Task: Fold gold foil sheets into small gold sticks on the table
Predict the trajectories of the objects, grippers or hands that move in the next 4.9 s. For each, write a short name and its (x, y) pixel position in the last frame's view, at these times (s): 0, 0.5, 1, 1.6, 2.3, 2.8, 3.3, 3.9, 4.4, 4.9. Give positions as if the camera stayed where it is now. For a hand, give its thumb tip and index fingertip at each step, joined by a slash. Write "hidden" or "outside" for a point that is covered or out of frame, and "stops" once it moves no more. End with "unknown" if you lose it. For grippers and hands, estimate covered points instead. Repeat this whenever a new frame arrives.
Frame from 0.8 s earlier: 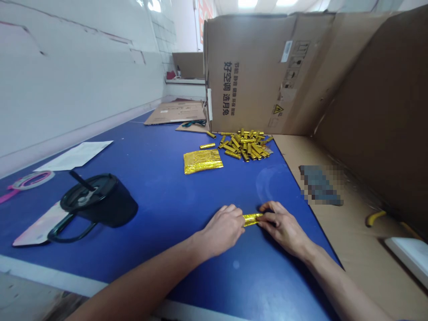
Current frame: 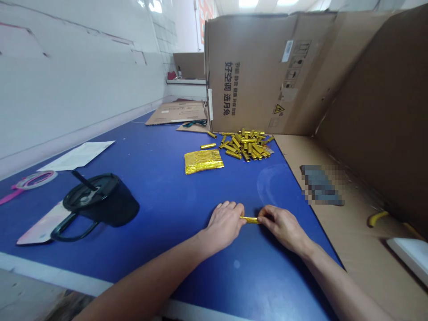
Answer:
folded gold foil strip: (250, 219) (250, 222) (249, 224) (249, 210) (248, 210) (249, 211) (255, 221) (249, 215) (249, 212) (261, 213)
left hand: (245, 220)/(242, 219) (244, 221)/(239, 219) (243, 214)/(240, 217) (260, 213)/(255, 214) (247, 204)/(242, 208) (241, 198)/(238, 205) (248, 202)/(246, 205) (250, 204)/(246, 209) (243, 197)/(240, 205) (259, 232)/(253, 232)
right hand: (262, 217)/(260, 222) (259, 218)/(260, 219) (256, 227)/(264, 236) (251, 223)/(252, 239) (257, 214)/(262, 231) (259, 215)/(258, 229) (257, 216)/(258, 236) (251, 223)/(256, 239) (256, 220)/(265, 234) (265, 211)/(270, 226)

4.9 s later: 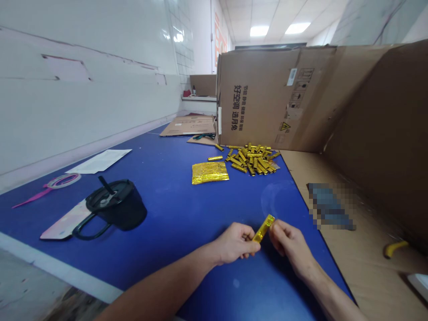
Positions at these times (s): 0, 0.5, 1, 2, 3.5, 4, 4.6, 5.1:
folded gold foil strip: (263, 230) (270, 238) (258, 227) (251, 231) (253, 233) (254, 234) (253, 229) (255, 236)
left hand: (261, 249)/(255, 250) (264, 258)/(258, 257) (252, 225)/(246, 232) (247, 215)/(239, 222) (252, 222)/(250, 226) (259, 232)/(252, 234) (248, 216)/(245, 225) (255, 236)/(255, 240)
right hand: (267, 228)/(273, 245) (259, 237)/(266, 265) (267, 228)/(276, 248) (255, 241)/(262, 262) (257, 238)/(255, 249) (256, 239)/(255, 251) (259, 239)/(265, 251) (258, 240)/(260, 255)

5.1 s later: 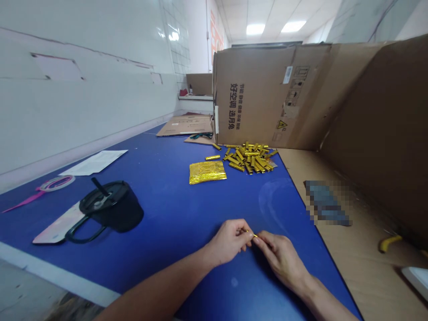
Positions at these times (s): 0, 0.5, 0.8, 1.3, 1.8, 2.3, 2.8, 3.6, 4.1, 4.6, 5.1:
folded gold foil strip: (252, 235) (251, 231) (252, 228) (245, 232) (250, 229) (246, 225) (248, 228) stops
left hand: (252, 234)/(252, 238) (250, 222)/(246, 230) (246, 220)/(244, 226) (253, 235)/(252, 242) (246, 216)/(243, 226) (254, 225)/(251, 231) (246, 217)/(241, 221) (252, 229)/(248, 230) (244, 219)/(247, 221) (251, 228)/(250, 233) (250, 228)/(250, 224)
right hand: (255, 238)/(258, 253) (258, 235)/(262, 251) (259, 235)/(263, 250) (255, 239)/(255, 254) (258, 238)/(264, 254) (256, 236)/(254, 253) (256, 237)/(257, 254) (255, 237)/(260, 253) (260, 234)/(259, 244) (259, 232)/(261, 251) (259, 230)/(258, 245)

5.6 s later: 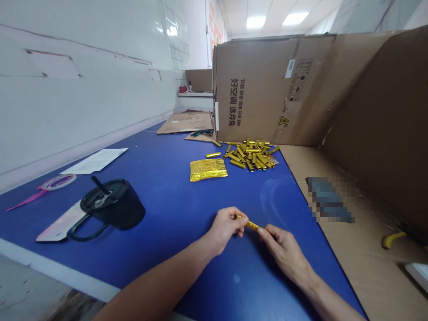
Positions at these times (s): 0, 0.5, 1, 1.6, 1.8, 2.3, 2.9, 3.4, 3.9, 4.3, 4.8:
folded gold foil strip: (249, 224) (253, 222) (255, 229) (250, 229) (252, 228) (252, 219) (253, 224) (254, 244) (255, 229) (255, 224) (264, 237)
left hand: (251, 220)/(246, 221) (246, 210)/(244, 218) (255, 224)/(251, 228) (254, 231)/(254, 232) (250, 224)/(250, 226) (244, 213)/(243, 215) (248, 215)/(245, 218) (251, 240)/(251, 252) (247, 226)/(245, 235) (245, 218)/(244, 224) (257, 251)/(252, 255)
right hand: (259, 230)/(265, 246) (262, 231)/(267, 246) (260, 230)/(260, 244) (256, 233)/(257, 249) (258, 233)/(261, 246) (265, 222)/(261, 241) (263, 227)/(262, 244) (256, 242)/(263, 259) (264, 233)/(269, 249) (268, 228)/(272, 245) (270, 220)/(277, 237)

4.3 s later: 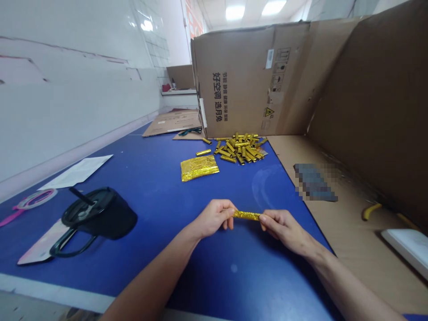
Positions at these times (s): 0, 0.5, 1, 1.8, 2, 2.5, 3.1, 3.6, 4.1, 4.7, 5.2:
folded gold foil strip: (247, 215) (257, 226) (255, 218) (260, 228) (260, 228) (258, 228) (249, 217) (245, 216) (252, 233) (242, 217) (253, 240)
left hand: (237, 210)/(237, 217) (251, 240)/(247, 244) (256, 237)/(254, 243) (255, 241)/(257, 251) (255, 243)/(256, 252) (253, 239)/(255, 246) (244, 220)/(243, 226) (249, 219)/(244, 222) (249, 241)/(246, 245) (251, 220)/(246, 222) (256, 247)/(250, 247)
right hand: (259, 217)/(265, 232) (261, 209)/(269, 224) (251, 224)/(248, 243) (264, 207)/(274, 223) (263, 208)/(275, 224) (256, 216)/(263, 233) (261, 208)/(266, 224) (246, 232)/(256, 246) (255, 220)/(260, 231) (244, 236)/(258, 250) (256, 220)/(265, 233)

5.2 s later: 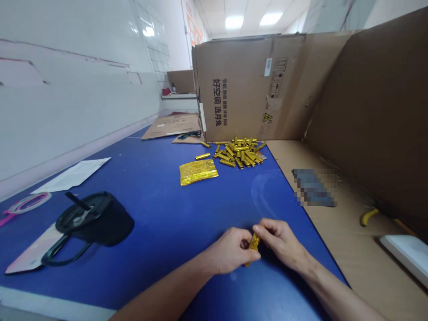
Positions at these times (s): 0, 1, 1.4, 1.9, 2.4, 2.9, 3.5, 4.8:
folded gold foil strip: (253, 247) (251, 254) (243, 224) (247, 226) (245, 225) (245, 224) (245, 222) (250, 228)
left hand: (256, 253)/(251, 254) (255, 251)/(250, 254) (244, 221)/(241, 224) (247, 222)/(242, 225) (244, 217)/(245, 219) (248, 225)/(246, 222) (248, 225)/(247, 222) (244, 221)/(244, 225)
right hand: (256, 226)/(265, 240) (252, 232)/(264, 244) (253, 227)/(259, 241) (254, 229)/(258, 243) (253, 227)/(251, 237) (251, 230)/(253, 240) (254, 222)/(258, 234) (255, 224)/(256, 236)

